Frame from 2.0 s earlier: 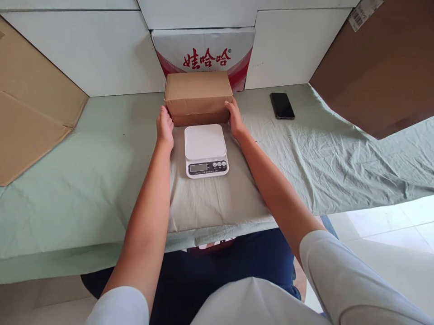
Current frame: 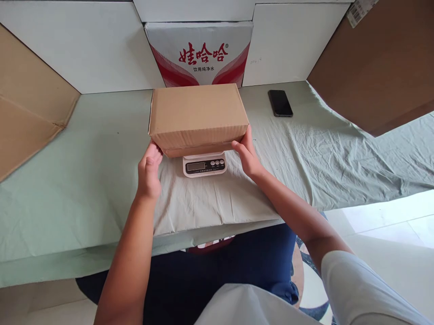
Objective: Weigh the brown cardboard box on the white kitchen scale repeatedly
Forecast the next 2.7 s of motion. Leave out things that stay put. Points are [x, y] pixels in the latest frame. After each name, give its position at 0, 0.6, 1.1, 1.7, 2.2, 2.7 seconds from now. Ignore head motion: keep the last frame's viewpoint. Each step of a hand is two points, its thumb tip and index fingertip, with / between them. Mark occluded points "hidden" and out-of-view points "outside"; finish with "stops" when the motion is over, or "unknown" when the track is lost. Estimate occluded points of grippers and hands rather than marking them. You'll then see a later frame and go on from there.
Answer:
left hand: [151, 157]/[165, 132] [140, 155]/[155, 128] [141, 154]/[157, 130] [143, 156]/[160, 133] stops
right hand: [231, 142]/[234, 111] [242, 138]/[245, 105] stops

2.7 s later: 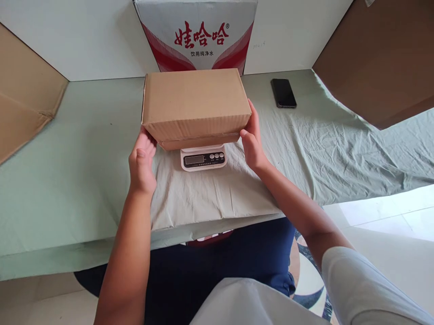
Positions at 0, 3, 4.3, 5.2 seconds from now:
small brown cardboard box: [195, 108] [189, 84] [197, 109] [197, 109]
left hand: [137, 151]/[156, 123] [146, 80]/[162, 86] [128, 129]/[155, 105] [120, 130]/[143, 105]

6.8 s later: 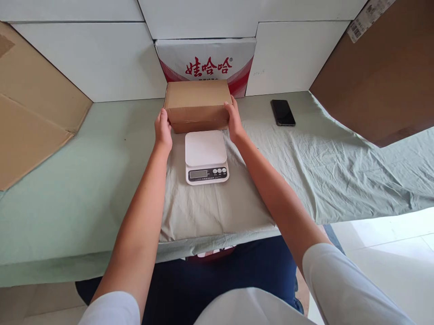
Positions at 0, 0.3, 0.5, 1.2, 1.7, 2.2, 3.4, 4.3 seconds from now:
small brown cardboard box: [198, 106] [198, 106] [198, 106] [198, 106] [198, 106] [193, 90] [202, 129] [202, 129]
left hand: [161, 107]/[173, 109] [161, 108]/[174, 109] [134, 97]/[154, 98] [154, 100]/[167, 100] [157, 103]/[173, 105] [132, 86]/[161, 90] [143, 148]/[172, 134] [141, 152]/[162, 129]
right hand: [225, 99]/[225, 90] [225, 101]/[227, 92] [235, 93]/[237, 85] [227, 98]/[222, 92] [226, 97]/[221, 90] unknown

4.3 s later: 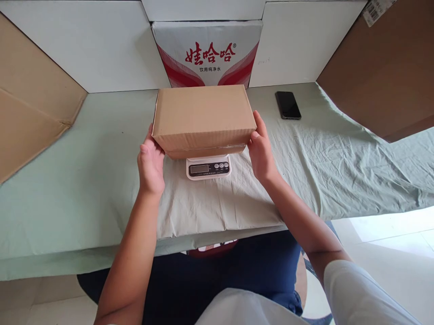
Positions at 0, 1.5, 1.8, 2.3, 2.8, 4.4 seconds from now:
small brown cardboard box: [203, 121] [200, 93] [198, 95] [201, 97] [202, 98] [198, 88]
left hand: [138, 144]/[160, 121] [148, 89]/[174, 95] [143, 93]/[172, 97] [145, 94]/[175, 99] [158, 100]/[175, 96] [141, 88]/[173, 94]
right hand: [251, 132]/[250, 107] [228, 81]/[225, 70] [229, 86]/[230, 78] [231, 91]/[231, 80] [233, 90]/[230, 80] [228, 83]/[223, 77]

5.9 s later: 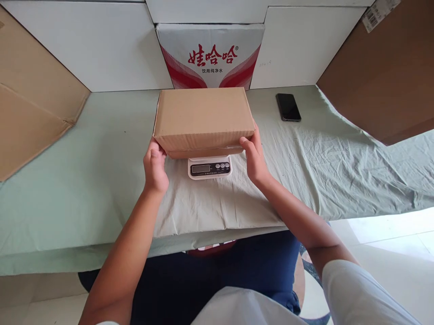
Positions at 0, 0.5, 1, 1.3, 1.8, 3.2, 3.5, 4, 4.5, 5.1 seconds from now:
small brown cardboard box: [204, 122] [205, 121] [204, 120] [205, 121] [204, 121] [203, 122] [203, 121] [206, 93] [201, 94] [202, 99]
left hand: [153, 148]/[172, 130] [158, 149]/[174, 131] [153, 147]/[166, 124] [145, 147]/[154, 119] [149, 148]/[163, 124] [152, 149]/[165, 121] [149, 149]/[169, 123] [109, 101]/[170, 97] [147, 93]/[174, 94] [151, 97]/[174, 100]
right hand: [239, 137]/[240, 113] [240, 135]/[240, 112] [242, 134]/[242, 111] [248, 133]/[249, 110] [245, 135]/[248, 112] [243, 136]/[242, 110] [241, 137]/[242, 110] [251, 105]/[250, 78] [230, 90]/[231, 78] [230, 95]/[226, 85]

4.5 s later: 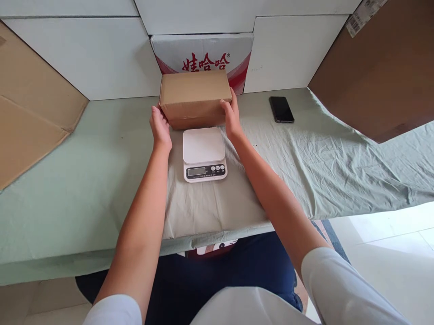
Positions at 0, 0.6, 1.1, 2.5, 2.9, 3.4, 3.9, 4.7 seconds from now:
small brown cardboard box: [195, 99] [196, 104] [197, 104] [197, 103] [195, 96] [192, 91] [195, 118] [198, 125]
left hand: [143, 99]/[169, 100] [147, 103]/[170, 105] [141, 103]/[164, 101] [153, 103]/[173, 106] [143, 99]/[171, 102] [133, 107]/[160, 100] [145, 157]/[159, 131] [151, 157]/[166, 134]
right hand: [222, 95]/[224, 83] [223, 100]/[220, 90] [229, 97]/[228, 87] [227, 93]/[219, 91] [226, 90]/[220, 81] [229, 101]/[229, 76] [229, 144]/[236, 106] [232, 140]/[236, 111]

